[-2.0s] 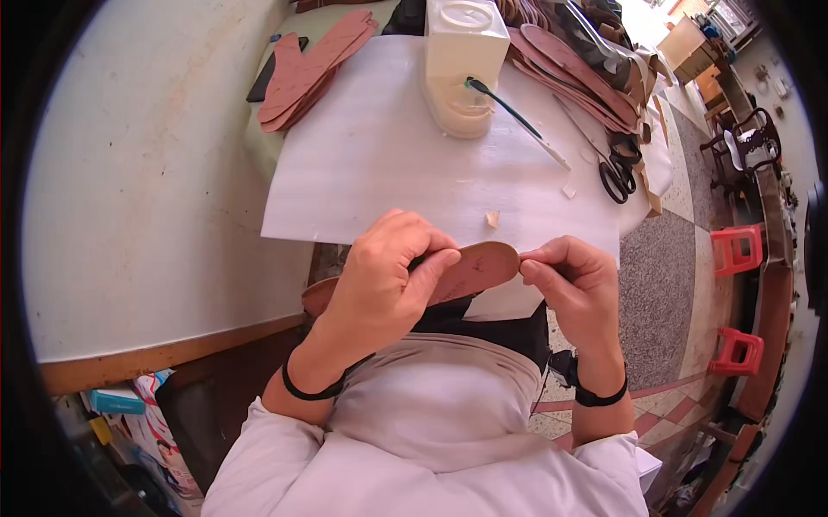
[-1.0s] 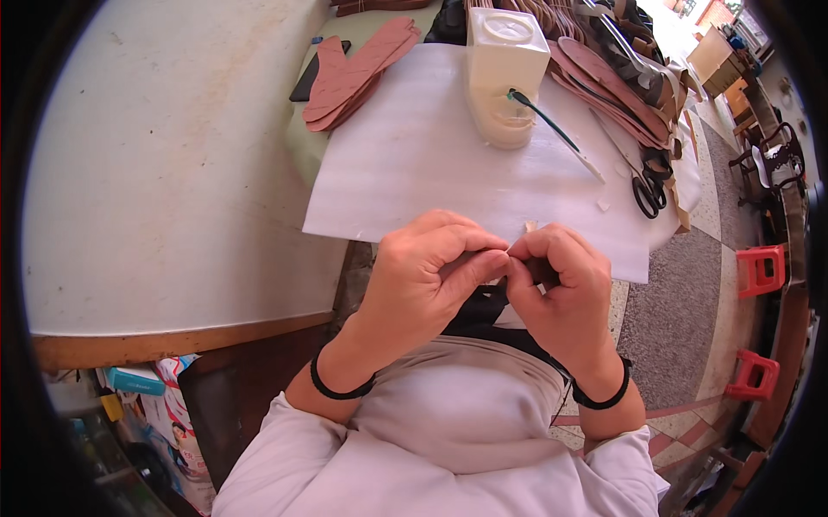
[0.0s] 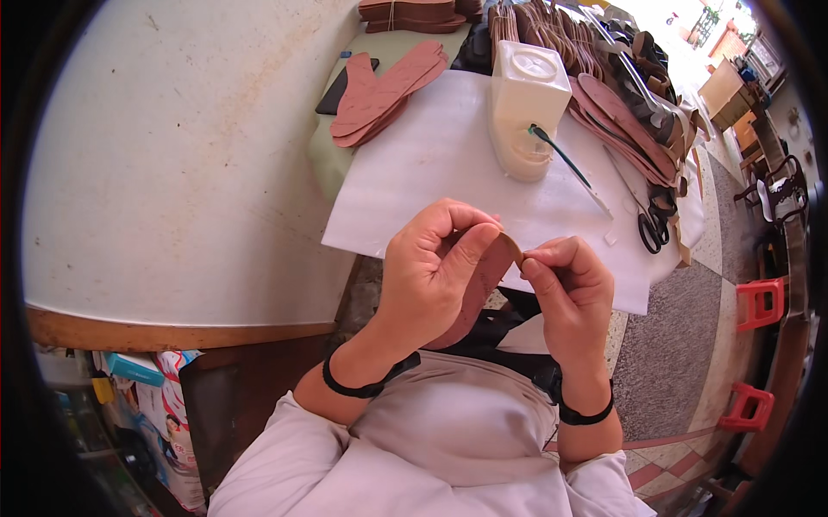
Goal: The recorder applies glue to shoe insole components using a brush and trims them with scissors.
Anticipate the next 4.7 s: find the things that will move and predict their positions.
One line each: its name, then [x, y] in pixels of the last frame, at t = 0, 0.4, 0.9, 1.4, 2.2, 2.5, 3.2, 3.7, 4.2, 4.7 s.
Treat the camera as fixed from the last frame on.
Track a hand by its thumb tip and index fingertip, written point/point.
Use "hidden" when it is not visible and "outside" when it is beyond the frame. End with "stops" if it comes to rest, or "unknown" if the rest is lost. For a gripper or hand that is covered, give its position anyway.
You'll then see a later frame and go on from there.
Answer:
reddish-brown insole: [479, 287] [480, 289] [491, 291] [489, 285] [495, 287] [497, 288] [499, 289] [500, 288] [495, 284] [494, 286]
tan edge binding strip: [516, 252] [516, 247] [521, 241] [512, 247] [512, 259] [513, 262] [513, 262] [514, 264] [516, 274] [515, 279]
left hand: [486, 226]/[488, 232] [486, 220]/[489, 229] [490, 223]/[499, 225] [486, 214]/[486, 215] [484, 213]/[487, 213] [486, 212]/[488, 213] [504, 219]/[501, 217] [514, 243]/[485, 192] [498, 229]/[468, 185] [497, 227]/[465, 187]
right hand: [527, 261]/[534, 264] [521, 259]/[525, 262] [523, 255]/[527, 248] [530, 246]/[529, 242] [517, 270]/[522, 257] [519, 274]/[520, 259] [520, 277]/[522, 267] [526, 273]/[528, 267] [526, 282]/[528, 274] [525, 290]/[526, 280]

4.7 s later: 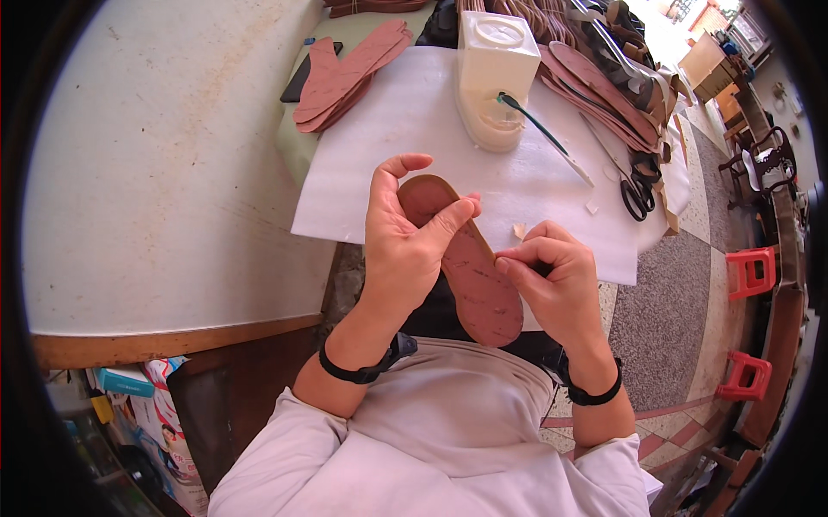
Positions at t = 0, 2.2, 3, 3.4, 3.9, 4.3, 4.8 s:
reddish-brown insole: [468, 262] [451, 224] [437, 205] stops
tan edge binding strip: [492, 255] [496, 263] [503, 250] [505, 258] [505, 264] stops
left hand: [466, 200]/[430, 161] [472, 213]/[449, 180] [476, 212]/[451, 181] [469, 206]/[446, 177] stops
right hand: [503, 266]/[504, 255] [506, 271]/[506, 265] [519, 250]/[519, 248] [514, 265]/[516, 262] [510, 274]/[512, 267] stops

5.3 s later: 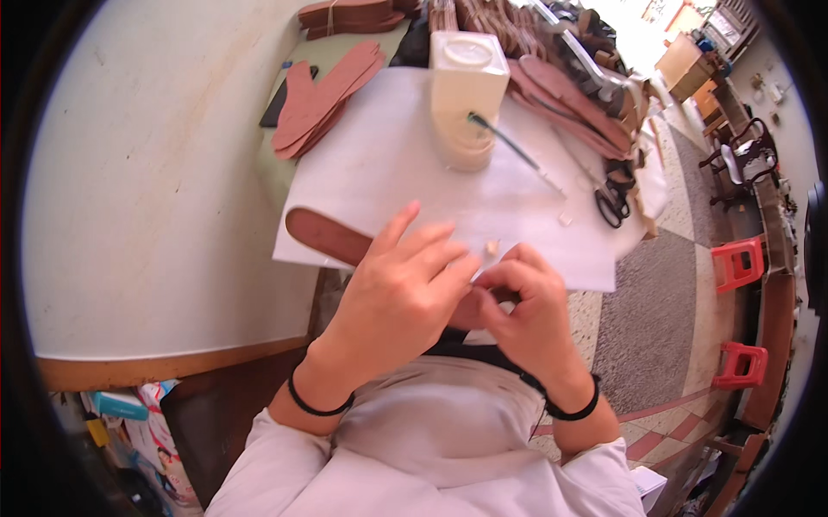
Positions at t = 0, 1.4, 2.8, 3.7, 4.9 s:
reddish-brown insole: [352, 246] [455, 318] [450, 321] [474, 321] [458, 305]
left hand: [460, 284]/[470, 261] [446, 299]/[449, 295] [441, 293]/[443, 294] [466, 302]/[467, 301] [457, 275]/[456, 275]
right hand: [483, 294]/[485, 284] [508, 300]/[510, 297] [510, 309]/[509, 303] [501, 303]/[508, 299] [502, 296]/[508, 302]

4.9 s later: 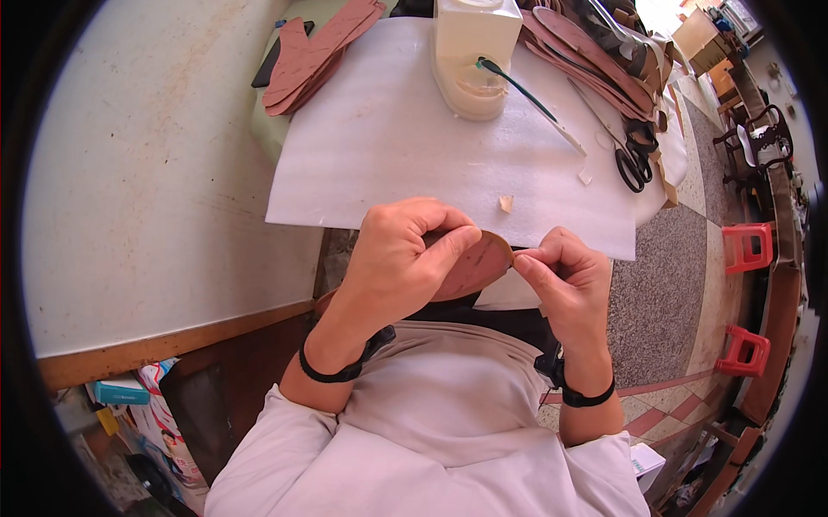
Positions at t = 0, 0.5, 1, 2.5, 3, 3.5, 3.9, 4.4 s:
reddish-brown insole: [468, 268] [469, 262] [472, 258] [457, 273] [458, 273] [450, 259] [452, 260] [452, 269]
tan edge binding strip: [511, 256] [513, 248] [515, 242] [500, 217] [496, 217] [496, 214] [489, 219] [494, 213]
left hand: [468, 233]/[466, 234] [468, 224]/[466, 225] [469, 220]/[468, 222] [480, 208]/[479, 208] [481, 205]/[482, 212] [464, 183]/[473, 191] [469, 199]/[475, 205] [473, 202]/[480, 207]
right hand: [518, 259]/[524, 266] [519, 254]/[516, 256] [515, 252]/[518, 258] [495, 228]/[500, 225] [496, 227]/[500, 229] [510, 211]/[507, 211] [494, 228]/[496, 228] [500, 226]/[502, 227]

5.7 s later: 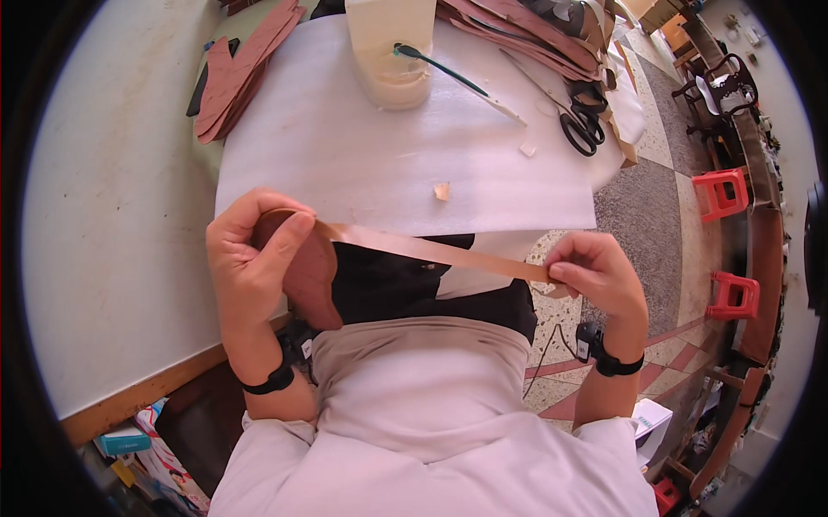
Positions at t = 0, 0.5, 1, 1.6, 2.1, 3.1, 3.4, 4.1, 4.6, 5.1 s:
reddish-brown insole: [305, 271] [277, 286] [317, 276] [324, 285] [321, 285] [301, 230] [304, 229] [295, 244] [290, 254] [290, 256]
tan edge binding strip: [437, 252] [438, 259] [377, 307] [404, 302] [400, 292] [368, 290] [370, 288] [374, 273] [378, 267] [379, 269]
black-handled scissors: [561, 109] [561, 109] [561, 109] [561, 104] [601, 98] [420, 324] [408, 317] [368, 291] stops
left hand: [305, 214]/[301, 213] [273, 236]/[271, 238] [334, 232]/[333, 220] [343, 240]/[340, 235] [343, 247]/[341, 237] [316, 211]/[308, 208] [322, 211]/[312, 212] [312, 224]/[304, 225] [311, 230]/[309, 232] [318, 231]/[312, 230]
right hand: [551, 269]/[549, 269] [570, 260]/[569, 260] [612, 146]/[615, 137] [579, 129]/[585, 99] [619, 135]/[625, 123] [470, 385]/[450, 345] [443, 373]/[429, 342] [403, 340]/[399, 328] [409, 320]/[410, 320] [411, 325]/[416, 321]

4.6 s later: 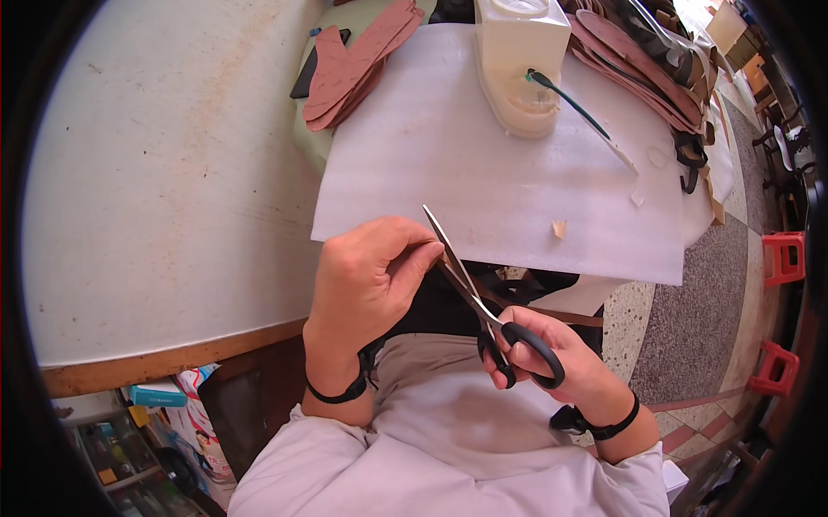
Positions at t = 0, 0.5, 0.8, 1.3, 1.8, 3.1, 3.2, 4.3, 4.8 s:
reddish-brown insole: [401, 262] [401, 265] [399, 263] [415, 253] [411, 263] [388, 288] [387, 287] [446, 281] [461, 289]
tan edge binding strip: [517, 305] [520, 308] [515, 307] [511, 339] [511, 339] [511, 339] [511, 339] [511, 339] hidden
black-handled scissors: [481, 310] [484, 314] [485, 315] [486, 302] [487, 301] [597, 203] [598, 201] [614, 203] [614, 203]
left hand: [427, 243]/[425, 245] [435, 246]/[429, 244] [429, 241]/[429, 244] [430, 223]/[427, 221] [425, 215]/[423, 214] [375, 206]/[383, 207] [374, 205]/[382, 207] [458, 236]/[452, 231] [472, 258]/[465, 258]
right hand: [509, 349]/[505, 346] [509, 353]/[511, 349] [504, 354]/[514, 350] [496, 341]/[512, 337] [497, 335]/[510, 332] [627, 241]/[638, 216] [628, 240]/[639, 215] [491, 254]/[494, 237] [491, 276]/[490, 267]

